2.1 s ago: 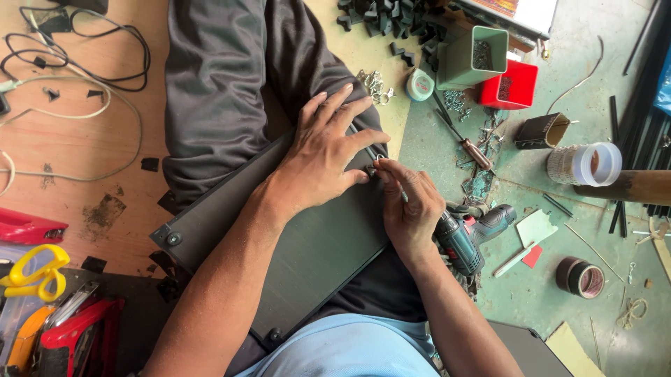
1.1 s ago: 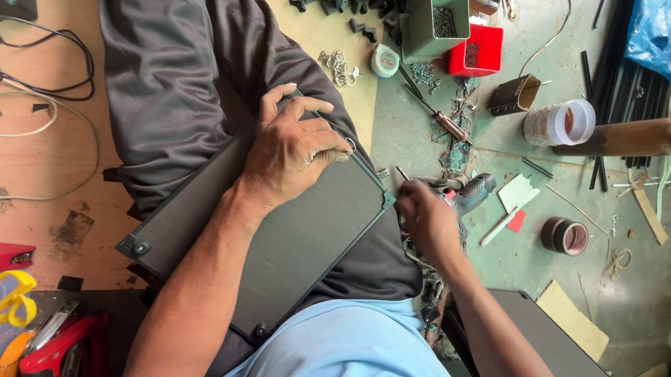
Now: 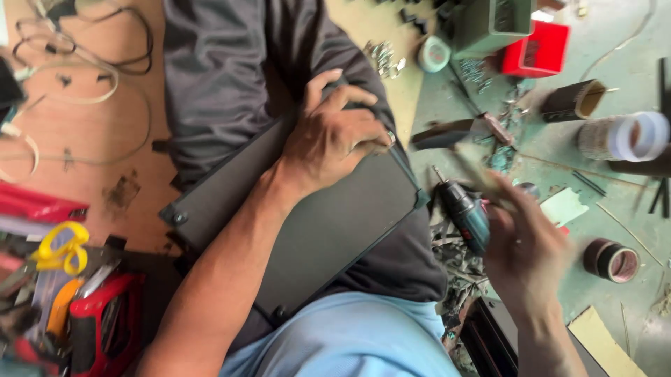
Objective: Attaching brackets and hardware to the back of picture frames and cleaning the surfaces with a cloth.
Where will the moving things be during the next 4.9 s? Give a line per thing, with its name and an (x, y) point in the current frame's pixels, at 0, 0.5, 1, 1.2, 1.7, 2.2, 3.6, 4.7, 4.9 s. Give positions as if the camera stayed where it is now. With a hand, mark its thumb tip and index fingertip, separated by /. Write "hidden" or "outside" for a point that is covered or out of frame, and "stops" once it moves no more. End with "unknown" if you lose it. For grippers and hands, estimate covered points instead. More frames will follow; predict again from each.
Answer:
black-backed picture frame: (304, 215) (305, 220) (301, 214) (300, 210) (298, 221) (287, 221) (298, 219) stops
wooden-handled hammer: (474, 170) (449, 183) (426, 183) (421, 165) (421, 165) (421, 165) (421, 165) hidden hidden
left hand: (386, 148)/(383, 145) (382, 150)/(380, 145) (375, 141)/(385, 138) (371, 123)/(382, 118) (383, 113)/(369, 63) (380, 111)/(369, 65) stops
right hand: (488, 210)/(494, 185) (456, 213)/(456, 181) (436, 218)/(445, 197) (439, 207)/(441, 195) (375, 144)/(377, 137) (377, 145)/(379, 136) (493, 102)/(495, 98) (424, 140)/(426, 139) (409, 141)/(411, 141)

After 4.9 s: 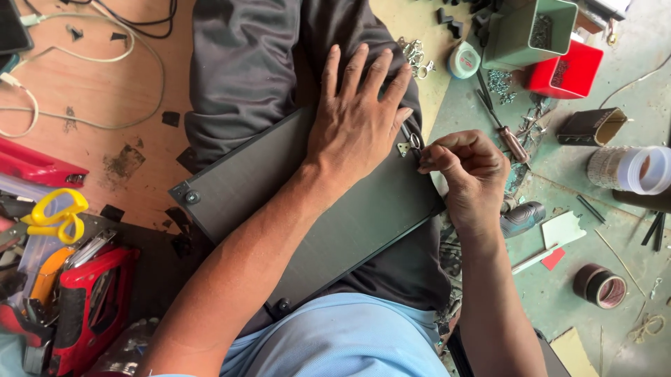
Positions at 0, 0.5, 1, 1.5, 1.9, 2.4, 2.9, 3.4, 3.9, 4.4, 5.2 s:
wooden-handled hammer: hidden hidden hidden hidden (434, 175) (464, 184) (459, 179) (447, 178) hidden hidden hidden
teal cordless drill: (520, 218) (520, 218) (520, 218) (520, 218) (520, 218) (520, 218) (520, 218) (520, 218) (520, 218) (493, 246) (491, 213)
small screw: (418, 165) (401, 148) hidden hidden hidden hidden hidden hidden hidden hidden (415, 155)
left hand: (409, 112)/(406, 65) (409, 111)/(404, 66) (409, 110)/(405, 64) (409, 110)/(404, 65) (408, 110)/(403, 67) (407, 108)/(402, 61) (402, 108)/(403, 60) (412, 132)/(421, 138) (407, 129)/(419, 138) (408, 144)/(417, 137) (406, 138)/(414, 141)
right hand: (437, 147)/(439, 147) (406, 147)/(411, 141) (403, 153)/(405, 143) (419, 158)/(419, 142) (447, 221)/(443, 199) (458, 220)/(466, 192) (486, 223)/(482, 205) (442, 217)/(457, 198) (517, 249)/(509, 208) (513, 263)/(501, 220) (520, 223)/(516, 201)

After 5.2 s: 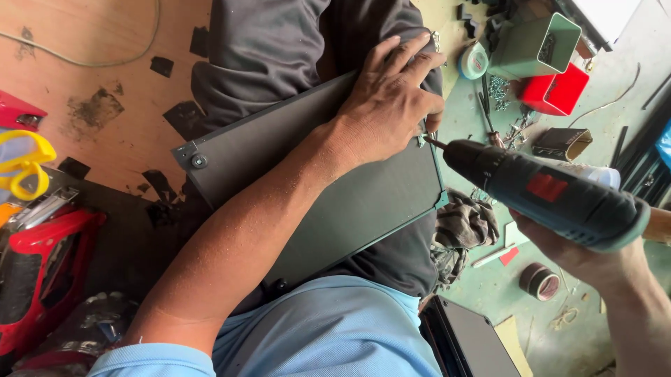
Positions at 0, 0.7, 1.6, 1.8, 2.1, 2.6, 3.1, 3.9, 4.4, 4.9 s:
black-backed picture frame: (320, 180) (306, 184) (524, 252) (501, 252) (538, 297) outside (554, 367) (500, 368) outside hidden
metal ring hanger bracket: (424, 138) (423, 138) (458, 135) (457, 142) (468, 185) hidden hidden hidden hidden hidden
teal cordless drill: (545, 194) (529, 157) (509, 208) (452, 225) (451, 242) stops
picture frame with colourful deity print: (603, 16) (603, 16) (603, 16) (603, 16) (603, 16) (603, 16) (603, 16) (603, 16) (603, 16) outside
left hand: (416, 122)/(426, 125) (421, 122)/(424, 131) (442, 116)/(475, 83) (424, 108)/(423, 43) (438, 133)/(405, 92) outside (425, 235)/(432, 206) (432, 229)/(441, 203) (433, 229)/(437, 206) (428, 231)/(432, 203)
right hand: (517, 218)/(517, 196) (525, 198)/(536, 170) (473, 219)/(487, 206) (456, 237)/(476, 220) (472, 249)/(484, 221) outside (569, 373)/(548, 352) outside (541, 180)/(545, 168) outside

